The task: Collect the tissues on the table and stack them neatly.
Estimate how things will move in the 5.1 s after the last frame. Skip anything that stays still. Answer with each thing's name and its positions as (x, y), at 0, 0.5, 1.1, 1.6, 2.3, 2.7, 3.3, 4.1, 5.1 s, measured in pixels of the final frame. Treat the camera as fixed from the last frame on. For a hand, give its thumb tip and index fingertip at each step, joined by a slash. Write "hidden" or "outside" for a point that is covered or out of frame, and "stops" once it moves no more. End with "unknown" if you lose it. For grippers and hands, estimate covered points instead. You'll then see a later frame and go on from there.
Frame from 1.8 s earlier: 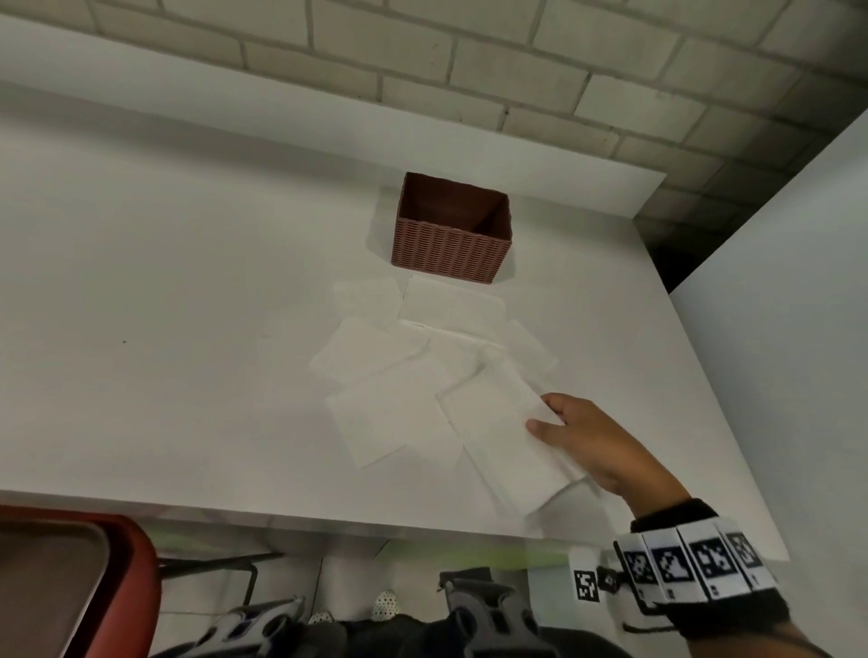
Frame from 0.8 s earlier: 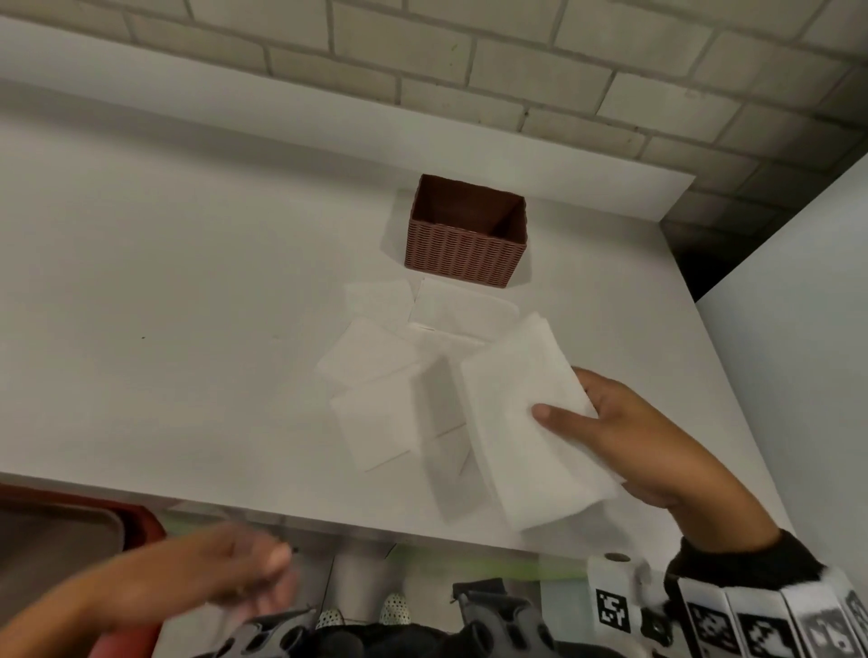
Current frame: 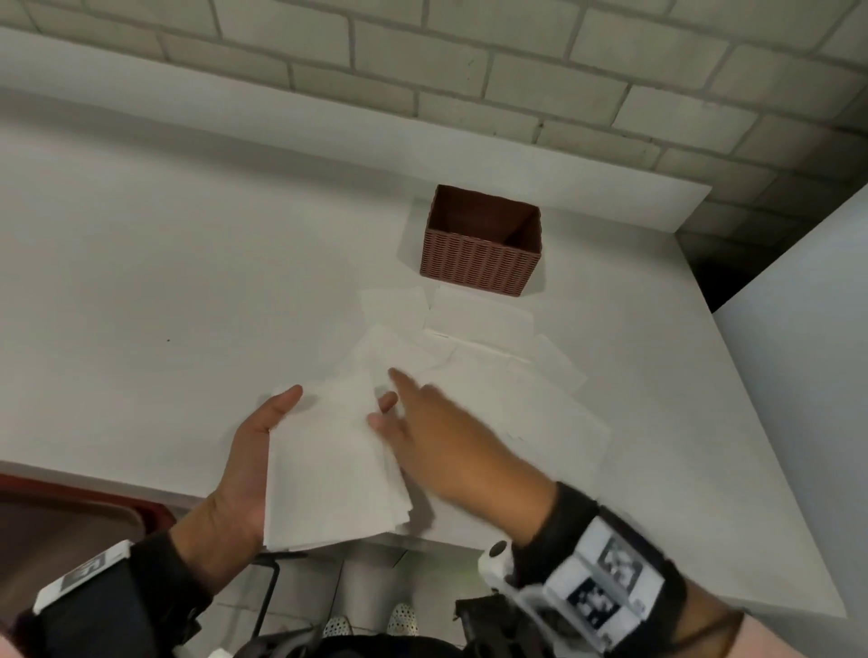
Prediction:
stack of white tissues: (334, 464) (317, 478) (306, 474) (319, 476) (329, 434) (362, 434) (325, 475) (313, 464) (358, 432)
white folded tissue: (412, 416) (416, 414) (464, 361) (438, 431) (473, 335) (370, 414) hidden hidden hidden
white folded tissue: (393, 355) (393, 355) (393, 355) (393, 355) (393, 355) (393, 355) (393, 355) (417, 321) (460, 296)
left hand: (308, 393)/(366, 392) (302, 400)/(366, 406) (269, 393)/(330, 396) (295, 389)/(352, 402) (319, 368)/(352, 386) (353, 376)/(392, 370) (316, 428)/(345, 427) (302, 426)/(323, 426) (346, 398)/(364, 396)
right hand: (369, 415)/(386, 366) (419, 409)/(407, 372) (478, 346)/(472, 350) (430, 416)/(423, 409) (453, 292)/(430, 290) (370, 375)/(365, 363) (338, 402)/(363, 350) (447, 325)/(448, 315) (467, 322)/(482, 307)

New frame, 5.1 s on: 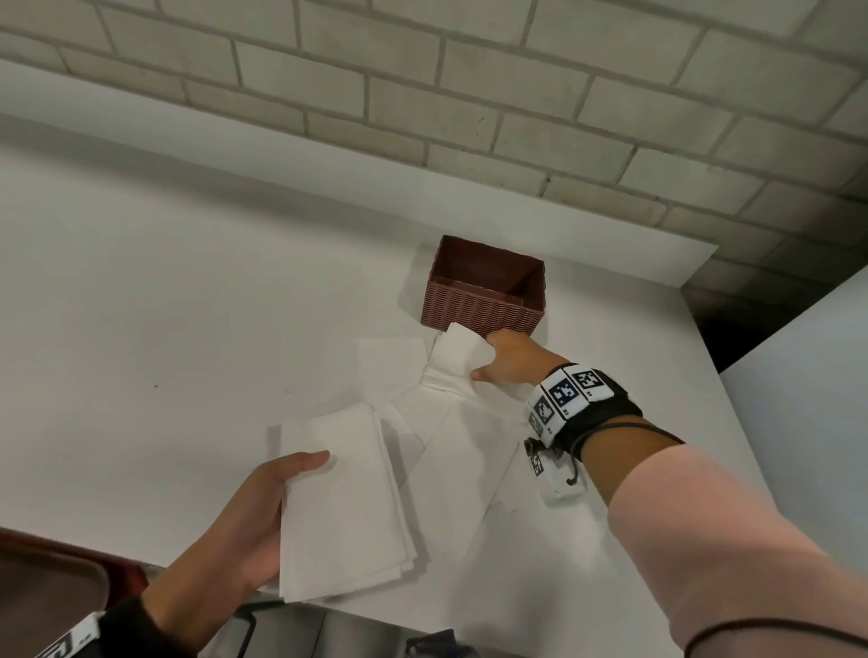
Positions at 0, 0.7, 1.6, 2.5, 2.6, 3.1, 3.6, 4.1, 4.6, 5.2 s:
stack of white tissues: (343, 502) (379, 453) (377, 459) (349, 457) (349, 458) (350, 454) (390, 463) (401, 473) (444, 473) (413, 475)
white folded tissue: (458, 360) (492, 345) (552, 357) (448, 468) (448, 470) (481, 452) (533, 469) (536, 475) (469, 439) hidden
left hand: (333, 465)/(353, 460) (372, 417)/(388, 411) (373, 426)/(390, 422) (356, 422)/(371, 426) (356, 421)/(371, 426) (358, 422)/(375, 424) (398, 430)/(413, 434) (405, 442)/(420, 441) (435, 411)/(459, 412) (417, 439)/(433, 429)
right hand: (466, 377)/(482, 360) (500, 345)/(499, 336) (534, 361)/(540, 346) (439, 480)/(502, 488) (435, 486)/(499, 494) (492, 464)/(514, 443) (555, 501)/(568, 453) (551, 511)/(557, 469) (468, 447)/(469, 408) (446, 435)/(468, 397)

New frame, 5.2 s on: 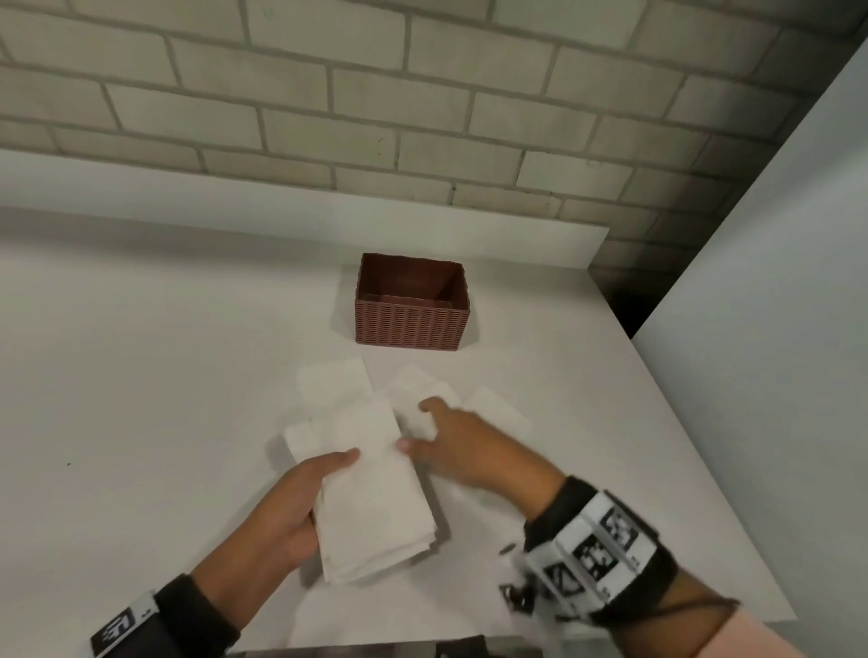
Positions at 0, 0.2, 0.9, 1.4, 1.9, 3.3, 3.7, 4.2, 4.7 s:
stack of white tissues: (369, 491) (351, 494) (344, 494) (349, 436) (323, 434) (275, 464) (271, 453) (251, 457) (280, 435)
white folded tissue: (495, 412) (495, 419) (458, 388) (440, 438) (467, 435) (412, 404) (340, 396) (339, 396) (314, 342)
left hand: (367, 455)/(382, 442) (342, 456)/(353, 446) (333, 461)/(345, 455) (335, 417)/(339, 409) (314, 414)/(319, 404) (256, 451)/(260, 438) (257, 435)/(259, 423) (234, 439)/(234, 430) (258, 402)/(267, 397)
right hand: (394, 445)/(411, 405) (474, 447)/(443, 411) (445, 387)/(443, 379) (433, 435)/(471, 415) (456, 431)/(472, 414) (399, 396)/(409, 396) (340, 377)/(364, 381) (318, 396)/(375, 378) (307, 358)/(319, 333)

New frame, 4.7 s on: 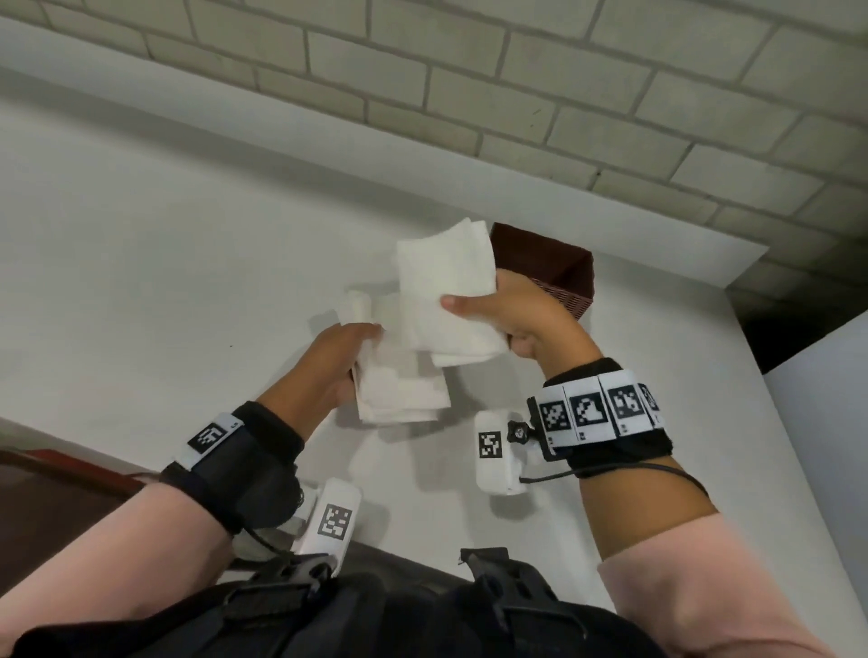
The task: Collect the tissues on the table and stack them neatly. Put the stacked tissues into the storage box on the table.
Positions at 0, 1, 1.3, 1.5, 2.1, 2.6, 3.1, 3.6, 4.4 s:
stack of white tissues: (396, 369) (530, 344) (516, 367) (510, 364) (517, 302) (482, 308) (485, 328) (488, 340) (493, 352)
left hand: (386, 334)/(391, 332) (497, 325)/(486, 298) (488, 364)/(483, 294) (494, 380)/(473, 303) (493, 295)/(509, 303) (457, 274)/(498, 278) (485, 289)/(504, 299) (494, 311)/(496, 309) (505, 321)/(500, 325)
right hand: (441, 304)/(451, 286) (542, 378)/(555, 365) (542, 402)/(549, 362) (526, 406)/(527, 368) (527, 327)/(548, 305) (519, 310)/(528, 273) (485, 331)/(511, 294) (523, 317)/(525, 322) (519, 320)/(528, 317)

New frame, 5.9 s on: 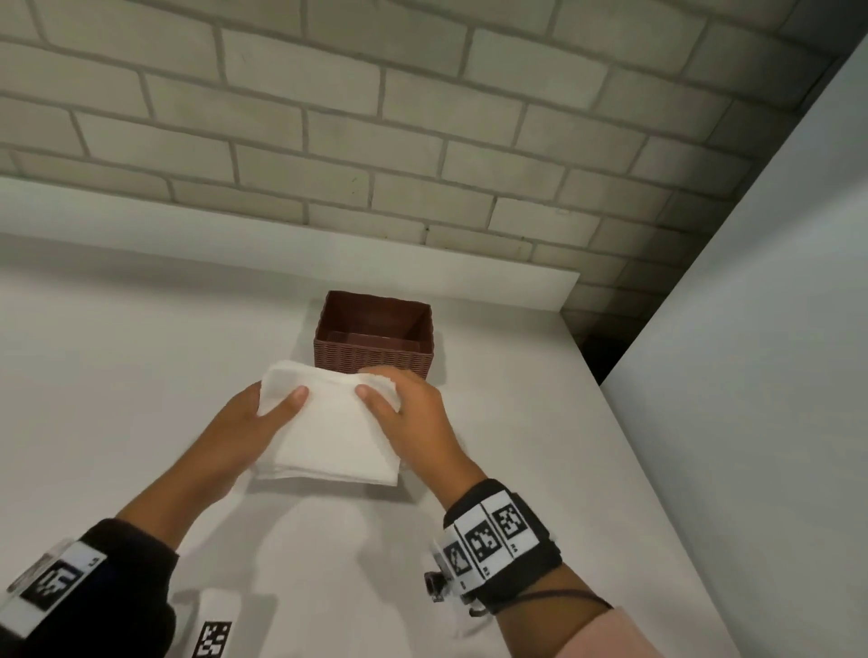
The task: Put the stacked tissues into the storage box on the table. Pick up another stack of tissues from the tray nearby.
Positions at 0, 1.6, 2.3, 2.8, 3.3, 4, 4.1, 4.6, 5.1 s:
stack of white tissues: (330, 425) hidden hidden hidden (371, 336) stops

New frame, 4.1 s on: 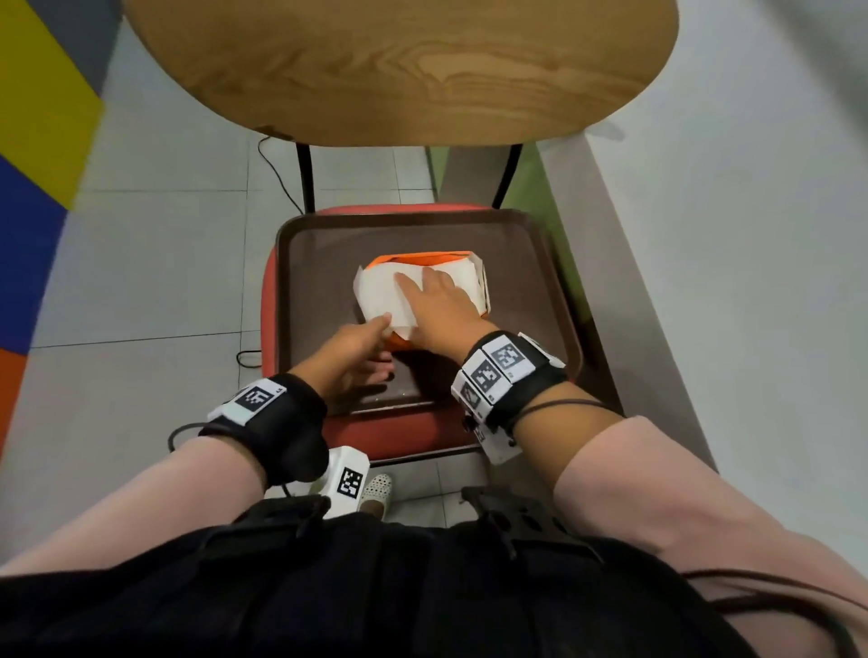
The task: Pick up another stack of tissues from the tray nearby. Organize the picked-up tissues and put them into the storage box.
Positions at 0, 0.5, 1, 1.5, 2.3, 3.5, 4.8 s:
thick stack of white tissues: (420, 292) (418, 298) (416, 292) (464, 218) (795, 321) outside outside
orange tissue wrapper: (420, 298) (420, 301) (426, 294) (409, 296) (656, 275) hidden hidden
left hand: (390, 314)/(391, 340) (383, 344)/(388, 345) (378, 331)/(383, 334) (380, 289)/(354, 314) outside outside outside
right hand: (402, 327)/(399, 273) (413, 308)/(395, 270) (412, 307)/(400, 265) (442, 252)/(480, 207) (721, 393)/(837, 310) outside outside

